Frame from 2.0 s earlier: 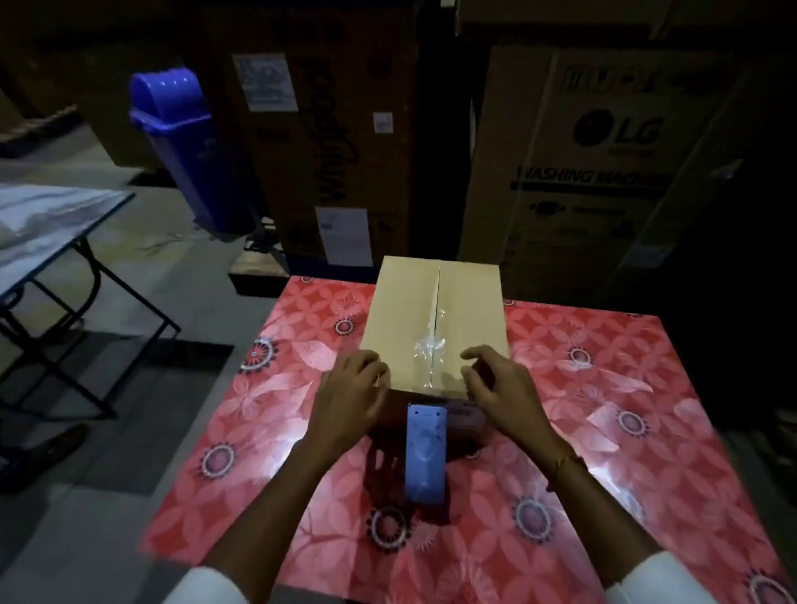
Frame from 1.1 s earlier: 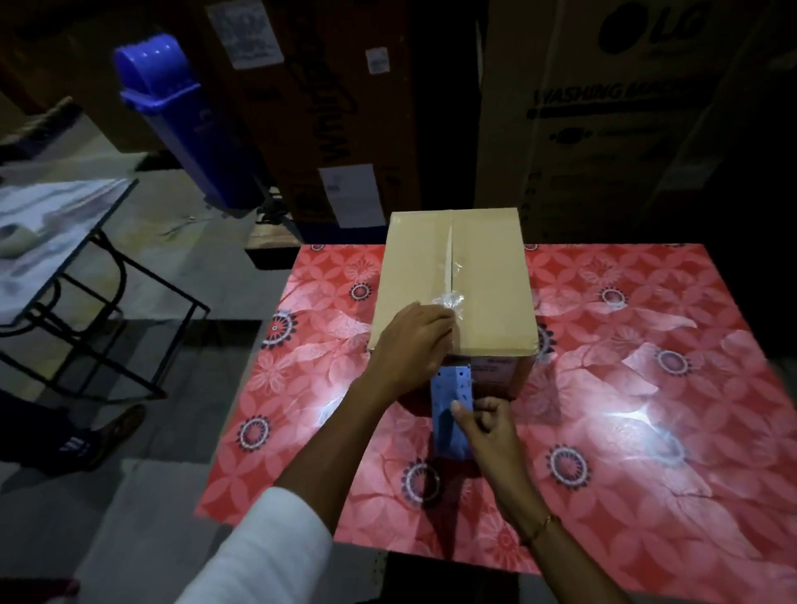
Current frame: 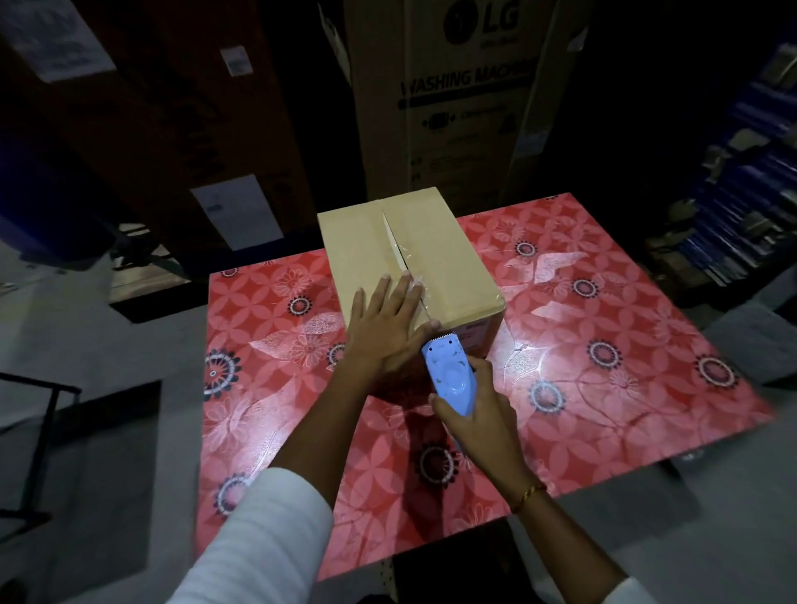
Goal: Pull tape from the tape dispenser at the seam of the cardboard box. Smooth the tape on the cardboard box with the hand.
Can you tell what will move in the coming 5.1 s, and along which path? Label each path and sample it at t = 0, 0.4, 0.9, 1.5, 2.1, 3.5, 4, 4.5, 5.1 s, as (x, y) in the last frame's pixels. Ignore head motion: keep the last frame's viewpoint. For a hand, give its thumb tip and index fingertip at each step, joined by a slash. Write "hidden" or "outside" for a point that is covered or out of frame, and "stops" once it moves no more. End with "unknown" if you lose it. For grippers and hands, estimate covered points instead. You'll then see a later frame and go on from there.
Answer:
blue tape dispenser with clear tape roll: (452, 379) (455, 384) (456, 389) (457, 400) (456, 463) (528, 373) (525, 384) stops
left hand: (436, 320)/(417, 280) (433, 321)/(418, 280) (432, 318)/(417, 280) (433, 318)/(417, 279) (434, 374)/(416, 279) (416, 364)/(407, 287) (442, 335)/(396, 285) (413, 348)/(392, 288) (432, 336)/(391, 290)
right hand: (433, 398)/(459, 361) (439, 399)/(466, 369) (439, 411)/(466, 373) (442, 416)/(467, 386) (438, 433)/(452, 435) (548, 346)/(548, 357) (436, 338)/(438, 312) (445, 348)/(439, 311) (442, 334)/(436, 308)

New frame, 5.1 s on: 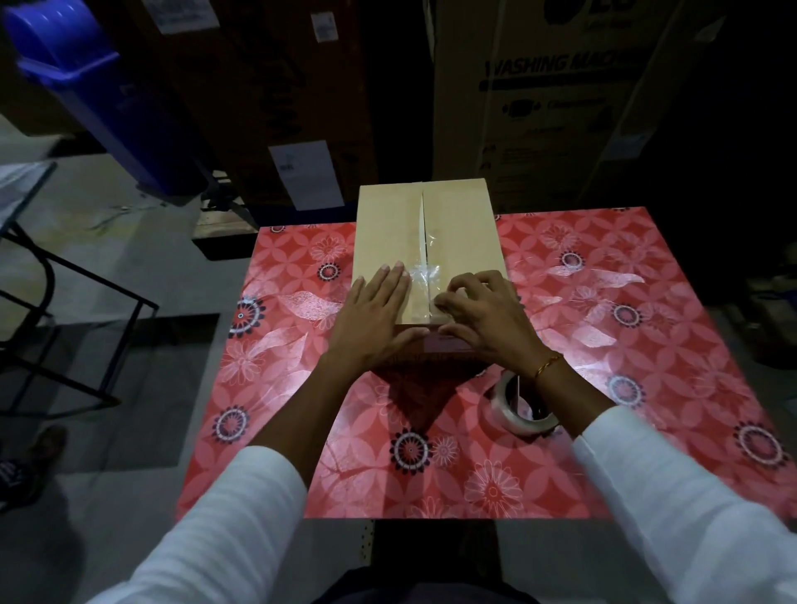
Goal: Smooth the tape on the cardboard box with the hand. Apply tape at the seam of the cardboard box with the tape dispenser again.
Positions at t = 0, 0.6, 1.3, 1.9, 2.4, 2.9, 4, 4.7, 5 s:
blue tape dispenser with clear tape roll: (524, 397) (524, 397) (524, 397) (524, 397) (536, 389) (590, 314) (430, 286) (431, 293) (432, 293)
left hand: (428, 326)/(403, 273) (415, 334)/(403, 274) (407, 334)/(403, 273) (440, 327)/(434, 320) (500, 383)/(492, 380) (558, 294)/(554, 282) (402, 227)/(405, 227) (421, 239)/(427, 240) (435, 248)/(435, 248)
right hand: (440, 326)/(442, 300) (430, 333)/(445, 302) (460, 337)/(447, 301) (534, 367)/(544, 346) (535, 384)/(535, 364) (592, 310)/(585, 288) (426, 283)/(413, 258) (428, 237)/(432, 241) (434, 233)/(436, 238)

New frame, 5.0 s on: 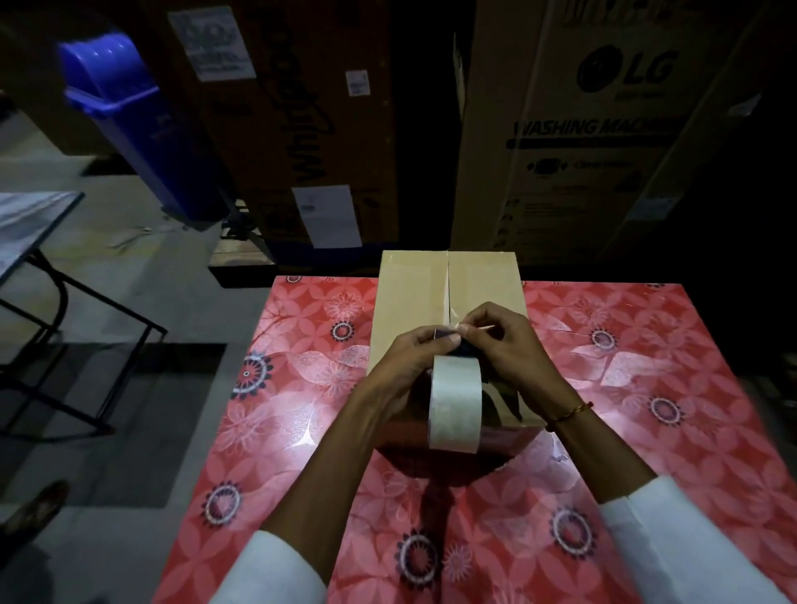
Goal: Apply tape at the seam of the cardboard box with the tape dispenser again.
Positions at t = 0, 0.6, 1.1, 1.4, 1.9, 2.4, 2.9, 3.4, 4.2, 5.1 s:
left hand: (462, 341)/(461, 335) (466, 354)/(468, 333) (435, 308)/(442, 315) (437, 311)/(442, 313) (435, 310)/(441, 311) (437, 307)/(439, 308) (437, 309)/(440, 309) (443, 308)/(447, 308) (442, 305)/(449, 309) (437, 300)/(448, 310)
right hand: (462, 323)/(463, 329) (467, 302)/(467, 308) (462, 298)/(462, 305) (464, 298)/(464, 305) (476, 307)/(472, 307) stops

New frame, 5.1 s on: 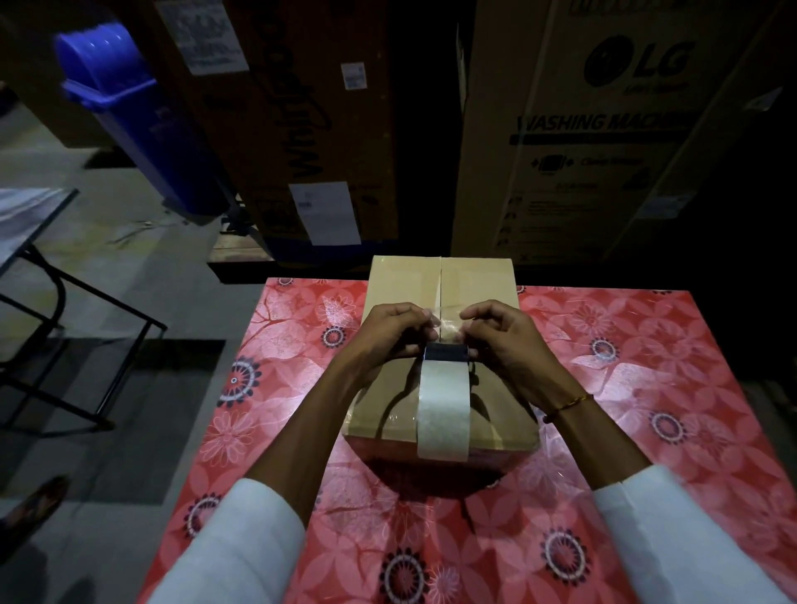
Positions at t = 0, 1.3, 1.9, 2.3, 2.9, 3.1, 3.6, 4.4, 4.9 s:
left hand: (425, 313)/(437, 323) (430, 326)/(432, 327) (429, 324)/(434, 325) (432, 322)/(435, 326) (426, 323)/(431, 325) (425, 322)/(430, 324) (426, 322)/(431, 324) (442, 329)/(442, 330) (441, 320)/(444, 329)
right hand: (467, 326)/(461, 318) (467, 329)/(462, 324) (466, 332)/(462, 330) (468, 337)/(462, 334) (467, 305)/(453, 320) (458, 310)/(452, 328) (466, 333)/(462, 315) (453, 321)/(451, 332) (460, 316)/(449, 328)

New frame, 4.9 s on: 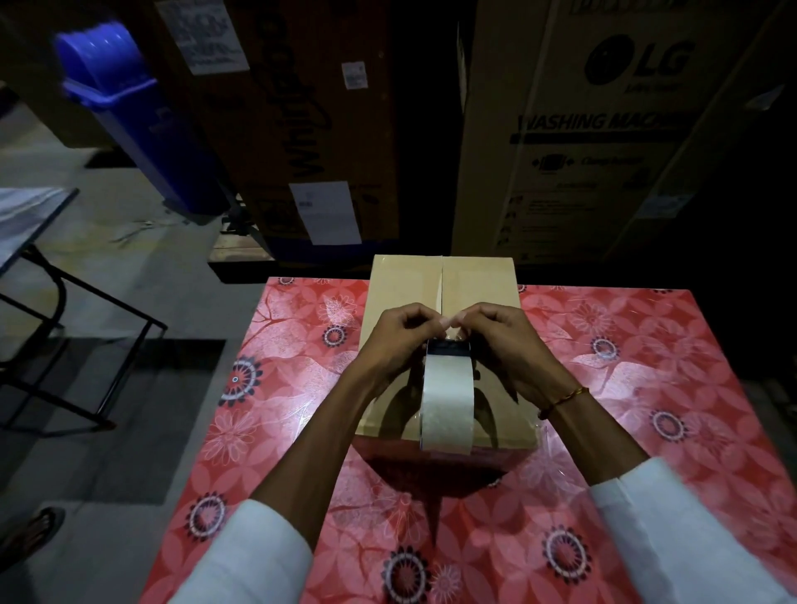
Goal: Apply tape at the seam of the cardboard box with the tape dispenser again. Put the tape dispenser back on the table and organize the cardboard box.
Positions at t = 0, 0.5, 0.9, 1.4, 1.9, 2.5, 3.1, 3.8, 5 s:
blue tape dispenser with clear tape roll: (448, 394) (447, 393) (448, 392) (448, 388) (441, 373) (466, 393) (545, 429) (667, 477) (665, 479)
left hand: (443, 319)/(445, 327) (456, 328)/(450, 336) (441, 318)/(449, 331) (421, 313)/(430, 321) (412, 291)/(421, 294) (452, 298)/(454, 307) (550, 370)/(555, 343) (631, 457)/(620, 448) (605, 389)/(606, 389)
right hand: (461, 315)/(450, 326) (459, 317)/(451, 323) (465, 329)/(459, 317) (464, 362)/(465, 320) (452, 354)/(445, 334) (487, 373)/(495, 349) (558, 406)/(573, 377) (663, 457)/(681, 458) (661, 394)/(657, 392)

